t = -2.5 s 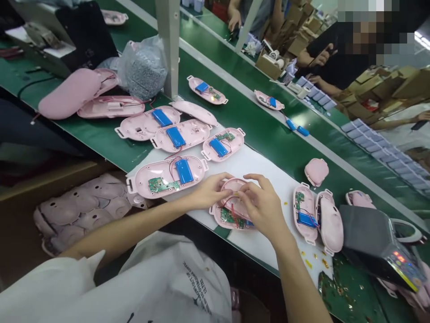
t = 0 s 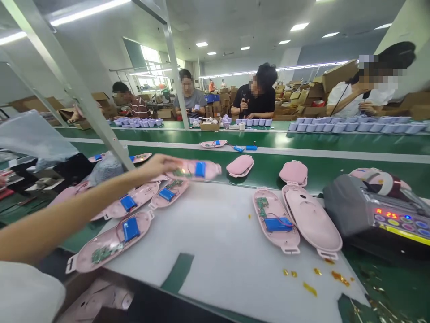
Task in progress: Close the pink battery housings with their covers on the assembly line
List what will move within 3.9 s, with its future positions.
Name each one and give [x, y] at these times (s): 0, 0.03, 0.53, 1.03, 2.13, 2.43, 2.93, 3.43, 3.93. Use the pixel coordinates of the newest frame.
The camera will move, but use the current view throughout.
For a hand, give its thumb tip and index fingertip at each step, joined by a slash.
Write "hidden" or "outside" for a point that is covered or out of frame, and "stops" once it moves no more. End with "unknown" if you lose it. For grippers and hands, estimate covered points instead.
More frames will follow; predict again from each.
pink housing with blue battery: [197, 169] [198, 186] [210, 248] [208, 249] [195, 247] stops
pink oval cover: hidden hidden hidden outside [232, 227] [210, 225] [204, 223] [207, 226] [219, 226]
left hand: [185, 169]/[185, 168] [186, 181]/[187, 180] [185, 252]/[195, 248] [190, 261]/[193, 261] [184, 225]/[182, 210] [182, 217]/[186, 217] [188, 214]/[190, 215] [186, 214]/[189, 213] [179, 219]/[189, 213]

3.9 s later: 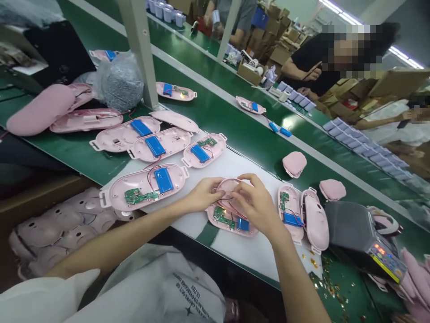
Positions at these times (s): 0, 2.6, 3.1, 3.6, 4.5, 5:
pink oval cover: [234, 195] [270, 145] stops
pink housing with blue battery: [291, 212] [292, 209] [238, 215] [235, 212] [231, 217] [231, 217]
pink oval cover: hidden hidden hidden hidden [249, 200] [234, 197]
left hand: [229, 194]/[235, 189] [311, 198]/[305, 188] [225, 217]/[229, 211] [230, 197]/[230, 199] [233, 192]/[231, 176] [237, 194]/[228, 187]
right hand: [235, 190]/[233, 195] outside unknown

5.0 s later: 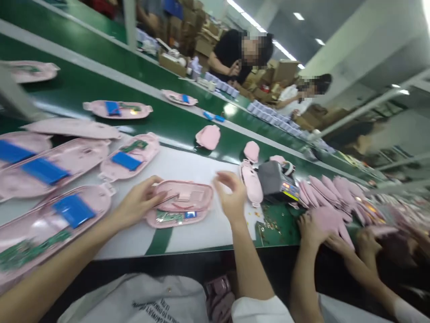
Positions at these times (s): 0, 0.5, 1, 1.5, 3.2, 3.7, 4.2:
pink oval cover: [181, 196] [180, 195] [178, 194] [181, 193] [212, 136] stops
pink housing with blue battery: [118, 109] [118, 109] [118, 109] [118, 109] [152, 122] [175, 173] [186, 220]
right hand: [225, 186]/[225, 184] [289, 205]/[286, 209] [169, 186]/[169, 193] [167, 190]/[169, 194] unknown

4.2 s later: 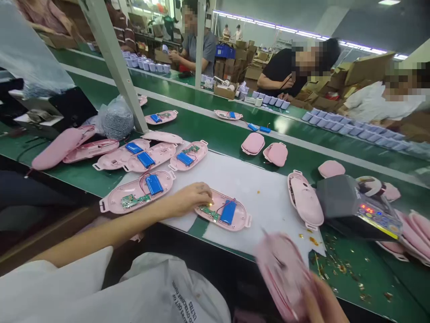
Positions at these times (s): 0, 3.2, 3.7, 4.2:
pink housing with blue battery: [222, 211] [211, 215] stops
left hand: [211, 202]/[214, 205] [214, 185]/[215, 183] stops

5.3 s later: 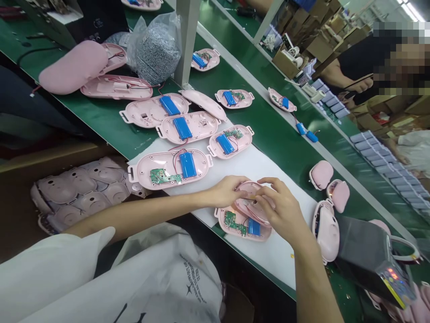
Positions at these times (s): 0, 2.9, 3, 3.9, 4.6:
pink oval cover: [254, 200] [331, 168] stops
pink housing with blue battery: [234, 98] hidden [285, 144] [249, 213] [249, 213]
pink oval cover: hidden hidden hidden [273, 212] [260, 196]

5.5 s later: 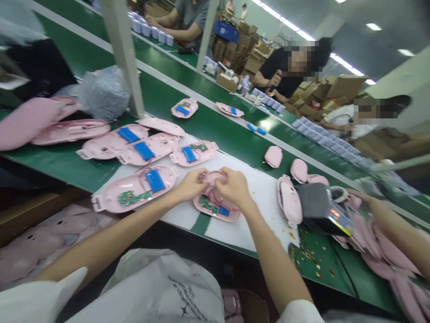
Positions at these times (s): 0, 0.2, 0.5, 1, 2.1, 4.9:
pink oval cover: [218, 187] [215, 184] [230, 184] [233, 185] [216, 188] [269, 156]
pink housing with blue battery: [184, 109] [184, 109] [184, 109] [184, 109] [184, 109] [224, 199]
left hand: [211, 184]/[209, 180] [219, 180]/[211, 180] [218, 178]/[209, 177] [217, 179]/[210, 177] [211, 182]/[211, 184] [229, 195]/[229, 196]
right hand: [218, 181]/[215, 177] [213, 178]/[211, 173] [326, 218]/[306, 216] unknown

